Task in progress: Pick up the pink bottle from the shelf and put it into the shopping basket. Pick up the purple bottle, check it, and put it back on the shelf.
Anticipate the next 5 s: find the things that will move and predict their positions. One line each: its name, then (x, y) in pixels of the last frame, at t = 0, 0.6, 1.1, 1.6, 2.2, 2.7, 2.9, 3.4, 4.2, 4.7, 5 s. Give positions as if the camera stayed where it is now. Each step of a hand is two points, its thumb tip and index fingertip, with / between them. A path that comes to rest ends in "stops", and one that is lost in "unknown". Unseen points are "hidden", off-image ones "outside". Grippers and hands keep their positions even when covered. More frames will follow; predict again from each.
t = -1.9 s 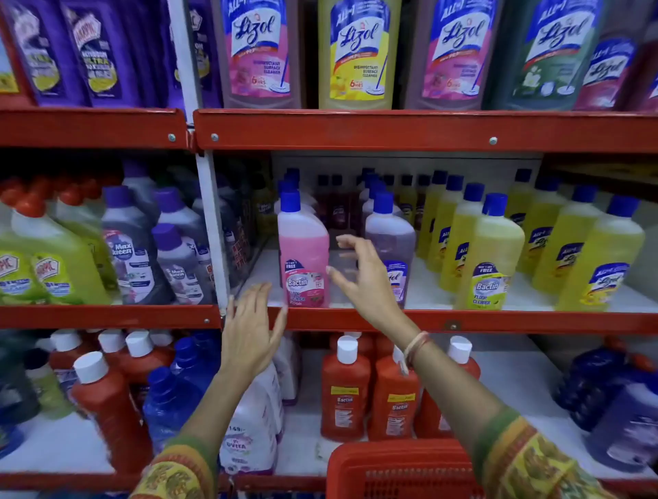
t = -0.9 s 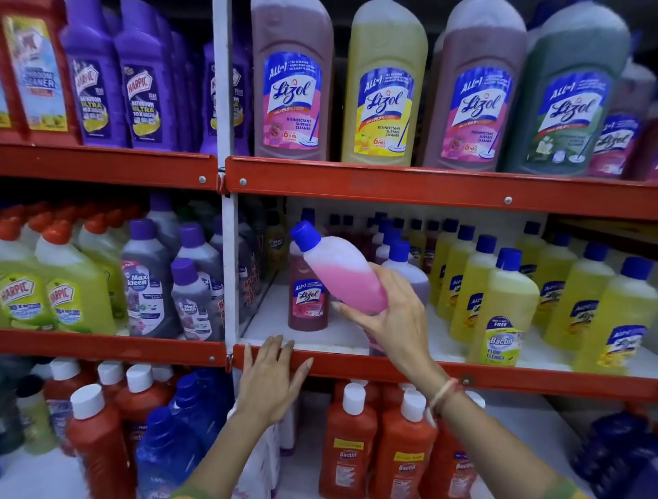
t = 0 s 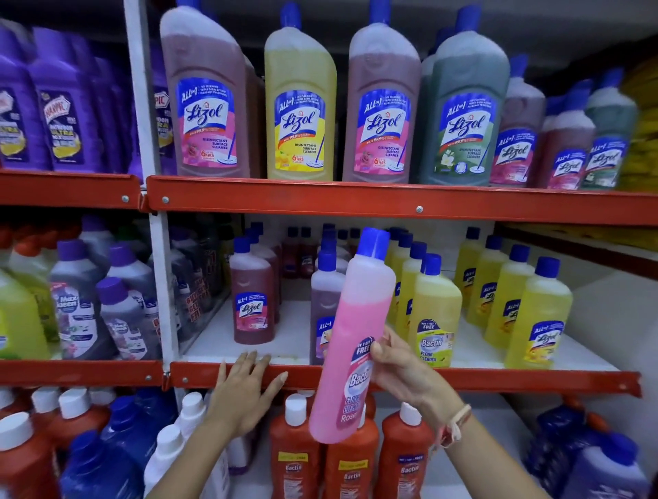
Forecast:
pink Bactin floor cleaner bottle: (356, 340) (375, 327) (378, 366) (376, 498) outside outside outside hidden hidden hidden hidden
purple Lizol bottle: (327, 309) (327, 309) (327, 309) (327, 309) (327, 309) (327, 309) (327, 309) (327, 309) (345, 303) (355, 299) (360, 306)
left hand: (283, 371)/(268, 350) (393, 296)/(379, 268) (395, 351)/(379, 318) outside/(373, 458) outside outside outside (308, 375)/(303, 352) (309, 368)/(302, 346) (310, 374)/(302, 350) (308, 371)/(301, 354)
right hand: (361, 349)/(338, 327) (367, 352)/(367, 312) (384, 383)/(375, 351) outside/(383, 483) outside outside outside (360, 369)/(365, 351) (324, 320)/(348, 305) (342, 327)/(375, 305) (337, 331)/(355, 304)

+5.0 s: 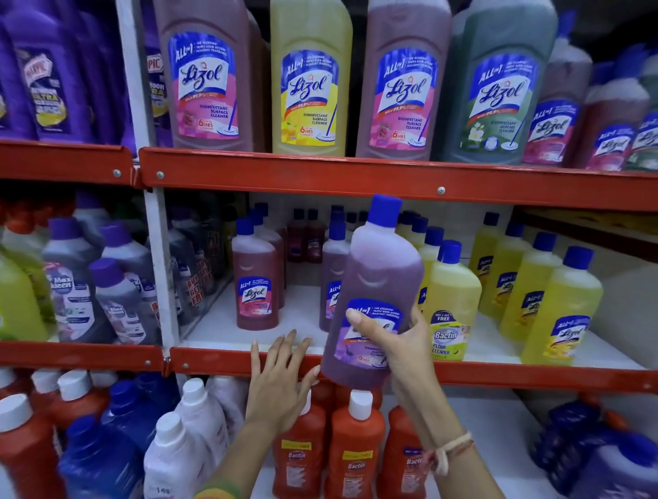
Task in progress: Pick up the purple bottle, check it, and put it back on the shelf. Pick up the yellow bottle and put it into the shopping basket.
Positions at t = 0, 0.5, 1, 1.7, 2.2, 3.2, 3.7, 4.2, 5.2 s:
purple Lizol bottle: (373, 298) (400, 332) (352, 278) (344, 300) (344, 300) stops
yellow Bactin floor cleaner bottle: (450, 305) (450, 305) (450, 305) (450, 305) (450, 305) (448, 305) (469, 280) (527, 312) (555, 334)
left hand: (314, 362)/(306, 343) (315, 366)/(307, 345) (317, 369)/(307, 342) (319, 372)/(307, 340) (319, 375)/(306, 342) (416, 388)/(402, 347) (427, 397)/(402, 350) (433, 396)/(400, 352) (438, 354)/(413, 327)
right hand: (348, 325)/(367, 295) (384, 324)/(349, 310) (335, 309)/(345, 279) (330, 319)/(340, 301) (332, 329)/(347, 306) (433, 338)/(440, 315) (458, 309)/(496, 286) (495, 355)/(498, 309) (556, 376)/(492, 333)

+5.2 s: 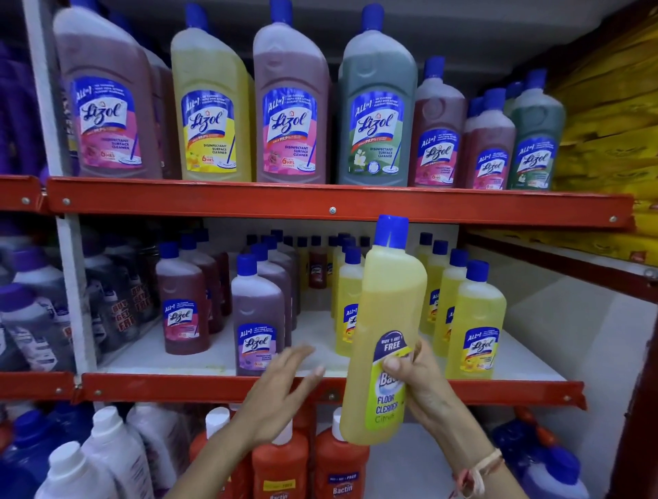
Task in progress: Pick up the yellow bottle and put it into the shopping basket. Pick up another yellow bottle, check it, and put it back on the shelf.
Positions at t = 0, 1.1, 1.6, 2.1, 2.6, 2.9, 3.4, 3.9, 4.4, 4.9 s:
yellow Bactin floor cleaner bottle: (383, 335) outside outside outside outside outside hidden hidden hidden hidden
yellow Lizol bottle: (476, 324) (476, 324) (476, 324) (476, 324) (476, 324) (476, 324) (476, 324) (474, 322) (439, 293) (447, 307)
left hand: (322, 366)/(318, 342) outside/(372, 465) outside outside outside outside (339, 370)/(337, 353) (333, 376)/(337, 371) (333, 377)/(339, 366) (332, 379)/(339, 366)
right hand: (383, 376)/(360, 341) outside/(376, 485) outside outside outside outside/(391, 498) (464, 345)/(475, 334) (454, 339)/(470, 331) (427, 316)/(473, 305) (422, 318)/(439, 298)

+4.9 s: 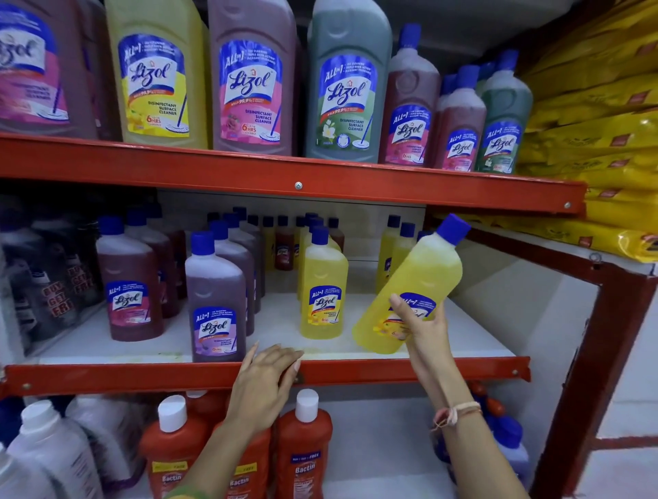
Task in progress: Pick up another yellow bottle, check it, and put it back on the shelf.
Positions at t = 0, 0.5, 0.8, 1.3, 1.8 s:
yellow Lizol bottle: (413, 288) (431, 295) (439, 290) (442, 302) (441, 304)
right hand: (389, 300)/(405, 280) (418, 316)/(404, 293) (417, 312)/(430, 288) (424, 318)/(435, 304) (418, 334)/(434, 314)

